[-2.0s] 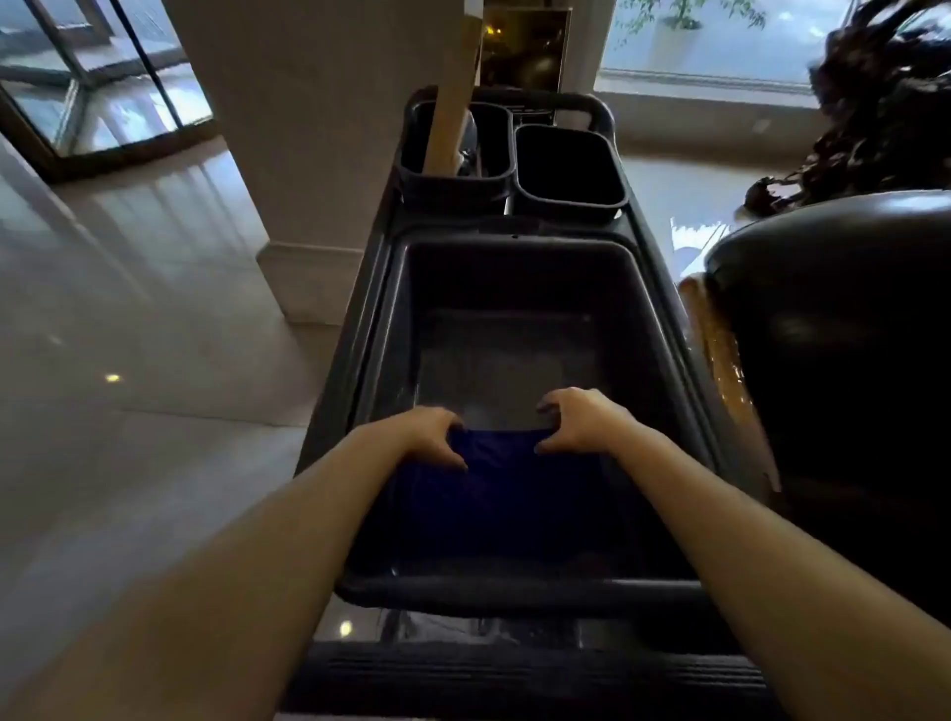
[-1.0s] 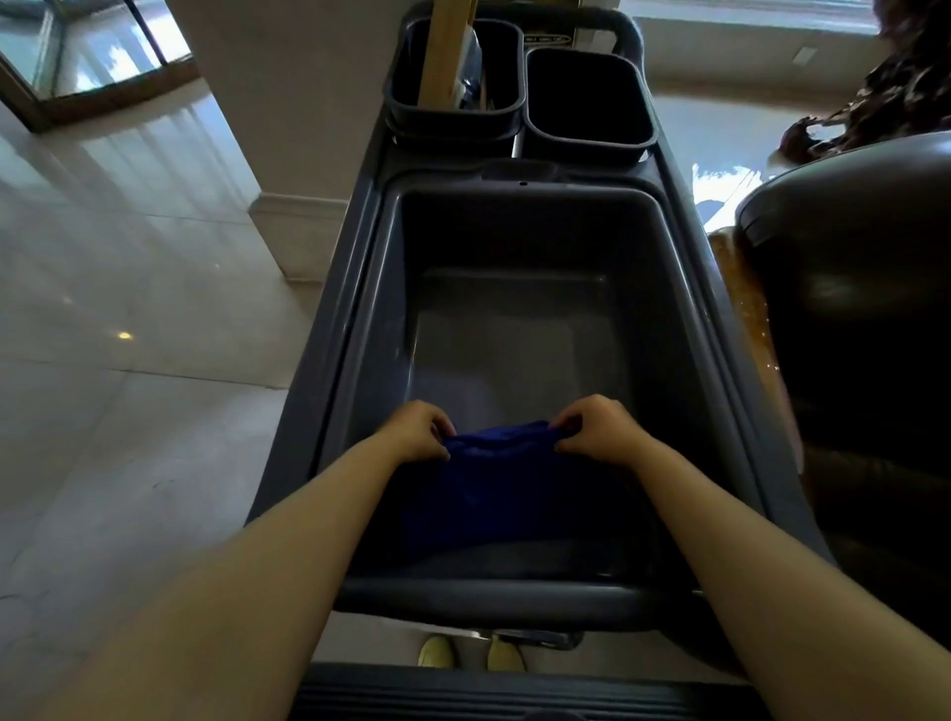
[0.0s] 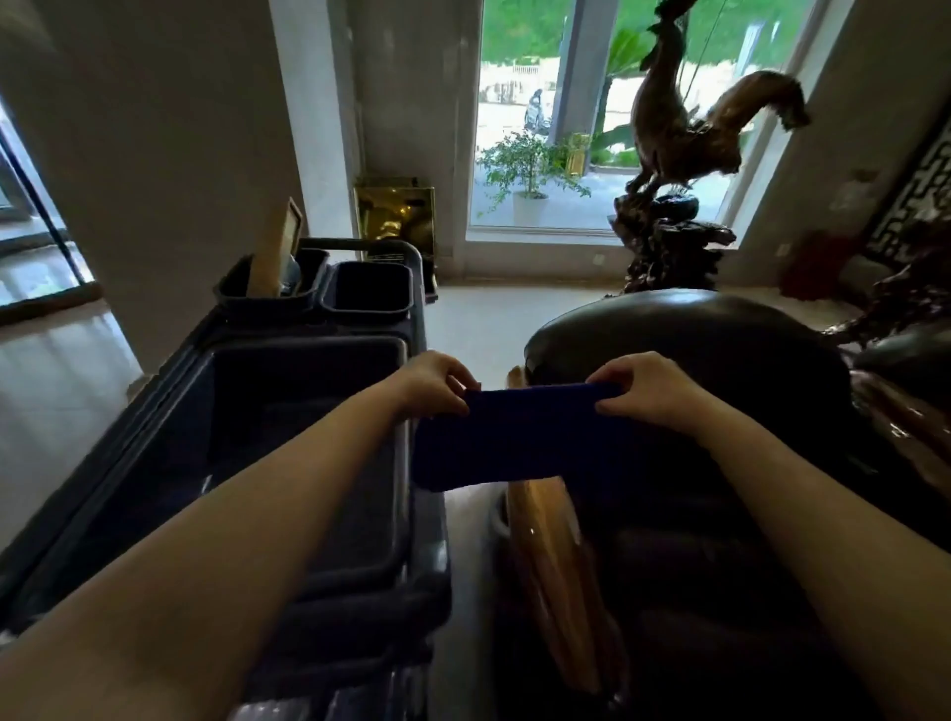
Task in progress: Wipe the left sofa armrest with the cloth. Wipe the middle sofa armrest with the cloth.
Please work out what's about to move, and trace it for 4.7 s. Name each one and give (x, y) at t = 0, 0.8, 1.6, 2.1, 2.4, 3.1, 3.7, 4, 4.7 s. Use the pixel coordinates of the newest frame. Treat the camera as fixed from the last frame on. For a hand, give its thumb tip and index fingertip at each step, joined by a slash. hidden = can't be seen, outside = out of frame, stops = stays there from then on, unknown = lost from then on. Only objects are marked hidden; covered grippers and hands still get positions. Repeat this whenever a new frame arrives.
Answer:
blue cloth: (529, 434) (607, 606) (573, 549) (553, 476) (542, 444) (536, 423) (537, 425) (551, 434) (887, 384)
left hand: (464, 412)/(477, 395) (556, 594)/(562, 581) (569, 559)/(551, 529) (549, 477)/(541, 453) (537, 443)/(531, 420) (532, 432)/(531, 411) (528, 435)/(531, 420) (535, 430)/(541, 423) (839, 362)/(850, 362)
right hand: (595, 411)/(581, 389) (643, 598)/(636, 579) (578, 552)/(593, 524) (551, 470)/(565, 447) (541, 437)/(548, 418) (540, 433)/(536, 411) (545, 434)/(542, 420) (560, 433)/(555, 424) (918, 378)/(894, 360)

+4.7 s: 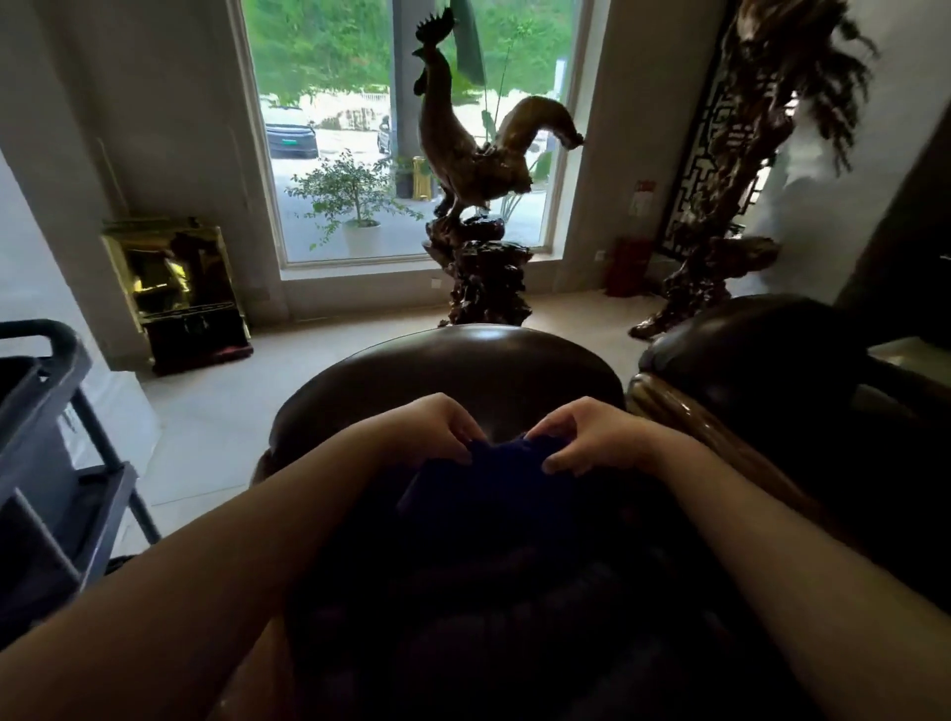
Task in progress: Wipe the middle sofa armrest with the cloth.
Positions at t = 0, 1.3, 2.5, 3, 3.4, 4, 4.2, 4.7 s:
blue cloth: (502, 491) (911, 480) (754, 529) (730, 512) (707, 472) (680, 445) (662, 434) (654, 428)
left hand: (461, 461)/(485, 452) (878, 466)/(885, 464) (741, 531)/(728, 512) (722, 508)/(701, 489) (698, 473)/(683, 451) (677, 454)/(672, 431) (660, 439)/(649, 417) (655, 433)/(642, 414)
right hand: (544, 470)/(521, 448) (944, 473)/(906, 456) (763, 522)/(753, 501) (727, 501)/(720, 482) (708, 467)/(707, 444) (682, 449)/(682, 426) (665, 434)/(663, 415) (658, 430)/(648, 413)

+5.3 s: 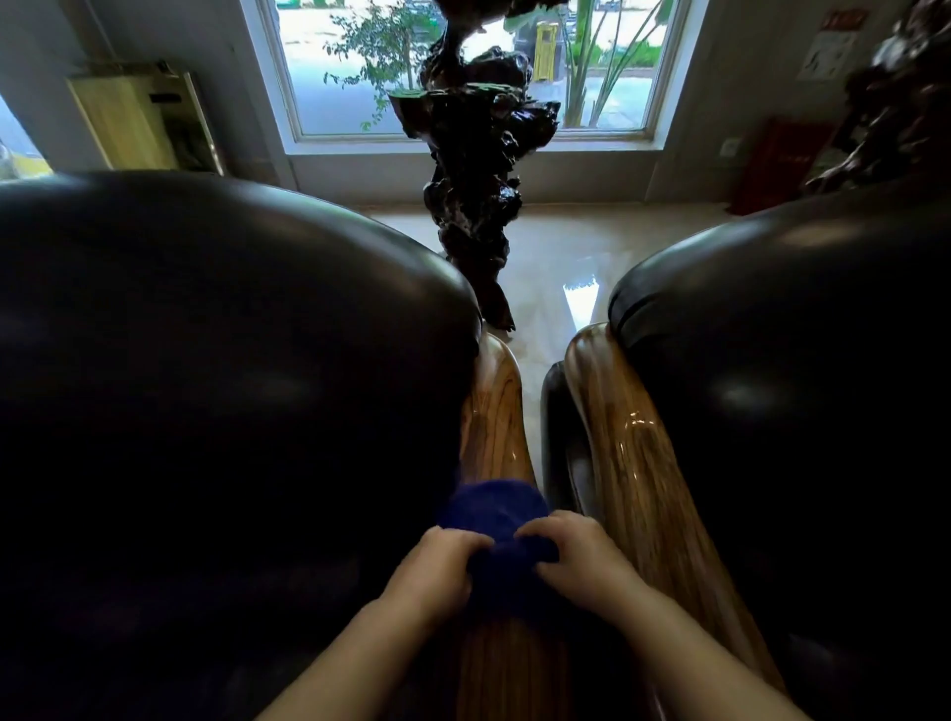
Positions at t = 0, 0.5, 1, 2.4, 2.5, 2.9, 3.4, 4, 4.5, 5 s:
blue cloth: (501, 547) (585, 650) outside outside outside (729, 621) (686, 540) (643, 456) (641, 443) (671, 523)
left hand: (482, 564)/(506, 537) (519, 632)/(557, 573) outside outside outside/(700, 702) (688, 552)/(649, 497) (673, 527)/(654, 478) (644, 472)/(621, 416) (634, 455)/(632, 406) (641, 516)/(660, 481)
right hand: (530, 560)/(507, 533) (672, 636)/(615, 568) outside outside outside/(800, 695) (735, 545)/(751, 494) (678, 514)/(698, 469) (648, 453)/(653, 405) (652, 460)/(640, 402) (688, 519)/(666, 488)

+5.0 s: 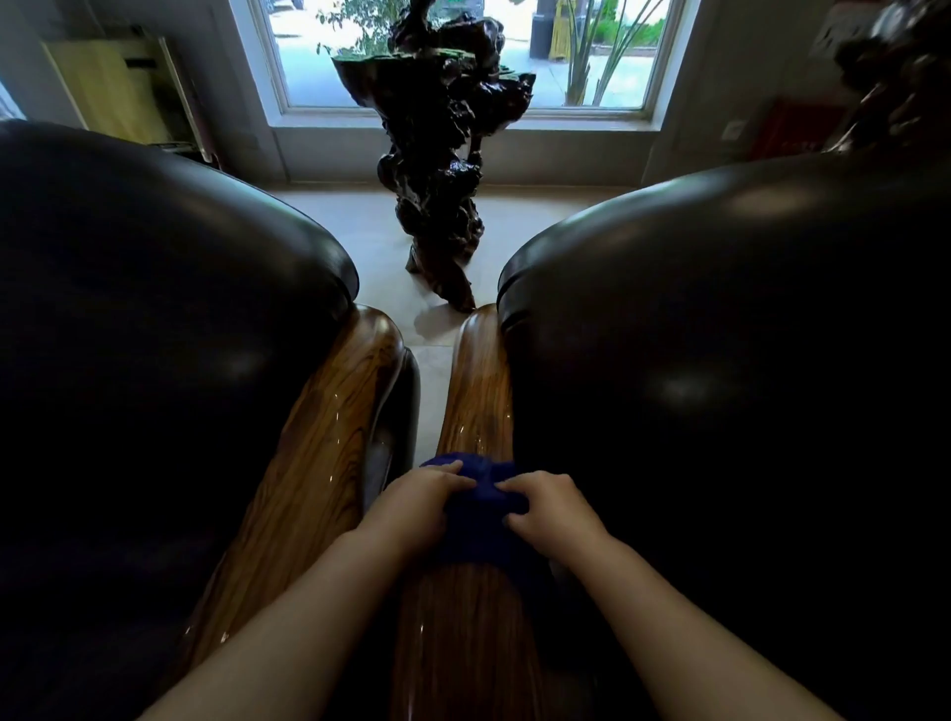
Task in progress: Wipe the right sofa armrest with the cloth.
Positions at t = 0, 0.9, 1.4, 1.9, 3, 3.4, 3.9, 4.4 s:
blue cloth: (481, 514) hidden hidden hidden outside outside outside outside

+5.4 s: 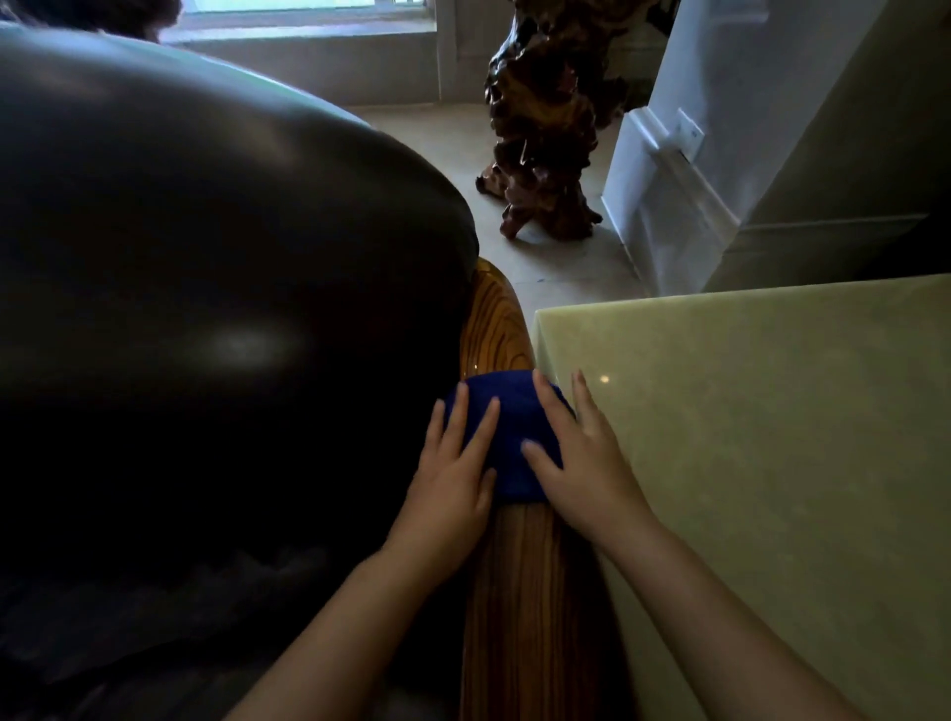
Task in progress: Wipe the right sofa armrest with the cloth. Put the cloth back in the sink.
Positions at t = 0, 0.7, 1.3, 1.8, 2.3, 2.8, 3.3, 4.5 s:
blue cloth: (510, 437) (503, 355) (522, 473) hidden hidden hidden hidden hidden
left hand: (500, 460)/(500, 392) (491, 374)/(496, 318) (477, 477)/(499, 436) unknown
right hand: (520, 437)/(537, 364) (499, 364)/(505, 310) (533, 457)/(517, 419) unknown

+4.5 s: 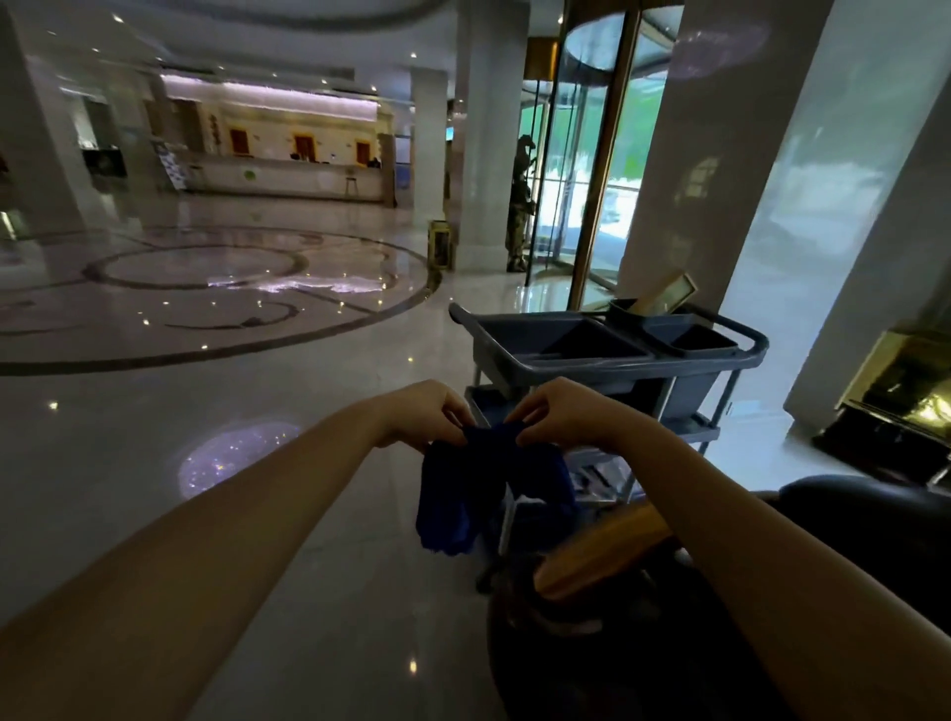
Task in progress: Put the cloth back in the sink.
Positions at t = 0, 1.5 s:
blue cloth: (487, 476) (530, 308)
left hand: (465, 439)/(477, 433) (525, 300)/(531, 303)
right hand: (517, 441)/(507, 426) (541, 303)/(542, 303)

